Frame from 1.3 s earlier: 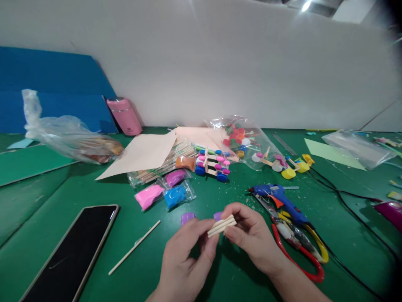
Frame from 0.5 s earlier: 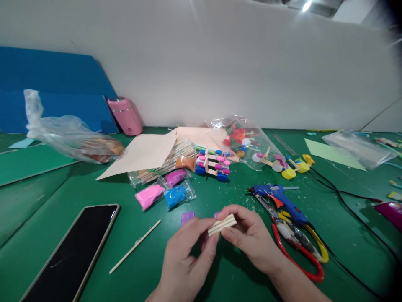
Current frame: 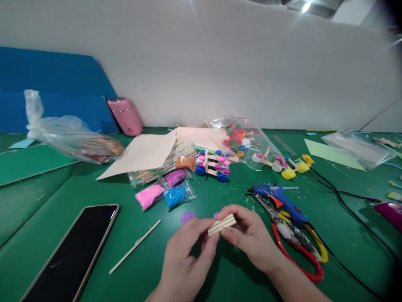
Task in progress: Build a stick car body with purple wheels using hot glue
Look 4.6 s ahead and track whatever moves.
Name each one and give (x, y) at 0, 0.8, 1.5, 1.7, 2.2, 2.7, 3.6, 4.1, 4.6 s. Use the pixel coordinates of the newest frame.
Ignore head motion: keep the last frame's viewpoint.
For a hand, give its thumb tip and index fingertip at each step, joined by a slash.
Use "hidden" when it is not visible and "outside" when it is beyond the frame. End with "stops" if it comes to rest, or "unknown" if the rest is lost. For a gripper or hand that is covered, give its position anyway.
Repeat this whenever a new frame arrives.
bundle of short wooden sticks: (222, 225) (219, 222) (221, 222) (221, 222) (221, 221) (227, 216) (221, 221) stops
left hand: (215, 234)/(220, 226) (213, 234)/(218, 221) (213, 226)/(210, 243) (213, 226)/(209, 244) (213, 225)/(209, 242) (215, 233)/(216, 231) (214, 235)/(220, 224) (215, 233)/(221, 226) (215, 234)/(221, 227)
right hand: (222, 232)/(220, 220) (228, 224)/(221, 213) (229, 224)/(223, 213) (228, 224)/(222, 214) (229, 222)/(223, 212) (238, 215)/(230, 207) (230, 221)/(223, 213) stops

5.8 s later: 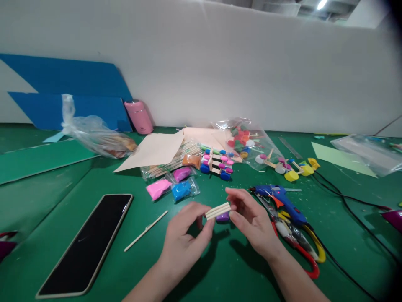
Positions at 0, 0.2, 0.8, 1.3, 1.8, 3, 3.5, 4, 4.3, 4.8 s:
bundle of short wooden sticks: (218, 211) (213, 228) (213, 244) (248, 195) (230, 208) (208, 252) (214, 240) (227, 216) (225, 219) (261, 197)
purple clay block: (190, 211) (190, 211) (190, 211) (193, 212) (194, 216) (200, 222) (197, 220) (205, 239) (209, 240) (191, 213)
left hand: (211, 218)/(215, 216) (206, 234)/(212, 232) (197, 255)/(200, 236) (191, 218)/(201, 208) (188, 222)/(203, 211) (202, 230)/(206, 216) (196, 228)/(200, 213) (206, 244)/(211, 229) (211, 248)/(219, 232) (193, 221)/(191, 204)
right hand: (232, 213)/(227, 192) (221, 237)/(212, 216) (213, 254)/(209, 248) (247, 200)/(244, 196) (229, 214)/(226, 210) (210, 259)/(205, 248) (214, 248)/(209, 236) (225, 223)/(219, 221) (225, 224)/(220, 222) (257, 200)/(254, 194)

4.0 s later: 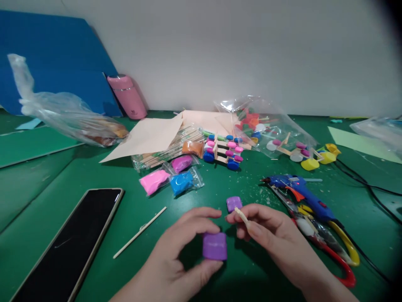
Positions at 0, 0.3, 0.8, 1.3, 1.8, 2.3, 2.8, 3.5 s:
bundle of short wooden sticks: (242, 216) (241, 221) (291, 191) (219, 238) (219, 239) (220, 238) (221, 241) (223, 238)
purple clay block: (215, 247) (219, 250) (194, 213) (194, 213) (199, 219) (198, 228) stops
left hand: (216, 255)/(222, 234) (224, 259)/(235, 240) (197, 223)/(194, 201) (197, 221)/(197, 204) (202, 225)/(204, 210) (200, 232)/(209, 227) (198, 233)/(208, 224) (200, 230)/(208, 226)
right hand: (242, 226)/(232, 222) (242, 228)/(234, 226) (284, 196)/(280, 188) (222, 243)/(217, 238) (223, 247)/(216, 237) (224, 242)/(221, 244) (224, 243)/(224, 248) (226, 244)/(223, 241)

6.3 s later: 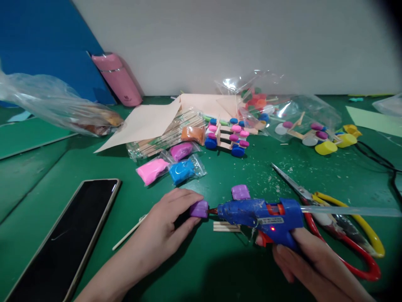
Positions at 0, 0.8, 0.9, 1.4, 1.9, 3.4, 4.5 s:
blue hot glue gun: (267, 217) (267, 216) (267, 216) (267, 216) (267, 216) (267, 218) (290, 208)
right hand: (276, 242)/(265, 243) (276, 243)/(267, 240) (276, 241)/(272, 253) (278, 238)/(270, 244) (277, 242)/(272, 249) (283, 258)/(277, 251) (296, 237)/(303, 268)

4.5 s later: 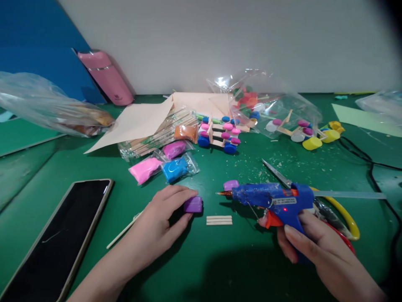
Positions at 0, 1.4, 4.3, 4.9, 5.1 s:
bundle of short wooden sticks: (219, 221) (227, 219) (205, 229) (208, 231) (209, 232)
blue hot glue gun: (276, 200) (306, 206) hidden hidden (302, 223)
left hand: (190, 212)/(200, 200) (221, 235)/(232, 218) (200, 226)/(199, 238) (203, 228)/(201, 245) (204, 230)/(202, 243)
right hand: (281, 226)/(287, 254) (312, 234)/(308, 253) unknown

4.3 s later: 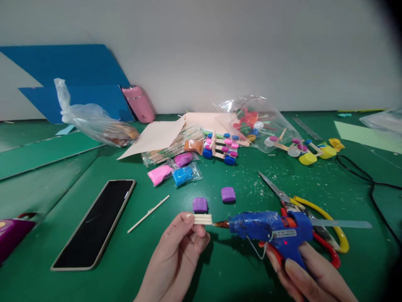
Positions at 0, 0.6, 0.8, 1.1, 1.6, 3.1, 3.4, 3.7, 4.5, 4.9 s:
bundle of short wooden sticks: (200, 219) (202, 220) (203, 222) (207, 226) hidden (223, 205) (222, 198) (217, 205) (215, 211) (215, 211)
blue hot glue gun: hidden hidden (278, 223) (289, 211) (315, 178) (308, 181) stops
left hand: (196, 216)/(195, 224) (198, 217)/(196, 229) (199, 219)/(197, 228) (204, 222)/(201, 230) unknown

